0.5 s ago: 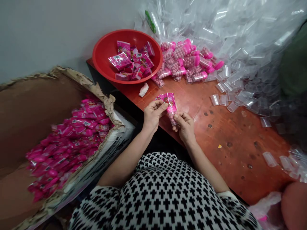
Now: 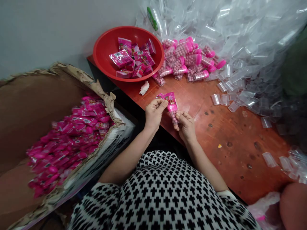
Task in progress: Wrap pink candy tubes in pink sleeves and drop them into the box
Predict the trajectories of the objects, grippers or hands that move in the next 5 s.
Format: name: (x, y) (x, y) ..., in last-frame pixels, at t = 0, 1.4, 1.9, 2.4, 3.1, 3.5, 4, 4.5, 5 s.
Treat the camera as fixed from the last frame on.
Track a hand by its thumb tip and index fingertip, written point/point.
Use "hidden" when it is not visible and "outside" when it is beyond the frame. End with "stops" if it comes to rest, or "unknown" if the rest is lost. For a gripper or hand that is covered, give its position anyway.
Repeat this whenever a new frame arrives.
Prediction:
clear candy tube with pink cap: (174, 118) (172, 115) (180, 115) (180, 112) (178, 115) (180, 114) (177, 116) stops
pink printed sleeve: (171, 102) (166, 104) (164, 102) (170, 101) (166, 102) (168, 103) (165, 104) (166, 104) (168, 105)
left hand: (169, 100)/(166, 104) (171, 99)/(164, 101) (168, 95)/(160, 96) (173, 98)/(171, 101) (163, 95)/(165, 99) (163, 95)/(166, 99) (162, 97)/(165, 102) (162, 99)/(168, 102) (165, 96)/(167, 101)

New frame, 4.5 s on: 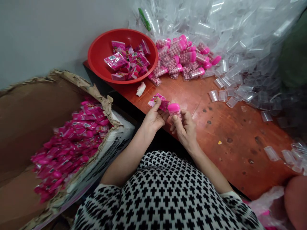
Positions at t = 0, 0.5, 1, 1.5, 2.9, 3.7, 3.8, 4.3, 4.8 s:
clear candy tube with pink cap: (175, 114) (174, 113) (180, 111) (186, 114) (184, 113) (176, 117) (175, 116) stops
left hand: (159, 99)/(164, 102) (161, 96)/(164, 100) (160, 98)/(164, 98) (160, 101)/(169, 102) (158, 97)/(159, 100) (159, 98)/(161, 102) (159, 98)/(162, 102) (161, 97)/(162, 101) (173, 102)/(171, 107)
right hand: (174, 117)/(174, 113) (173, 117)/(174, 112) (179, 112)/(179, 110) (183, 112)/(178, 105) (182, 116)/(187, 118) (174, 122)/(180, 121) (174, 122)/(179, 122) (172, 120)/(177, 121) (173, 117)/(177, 119)

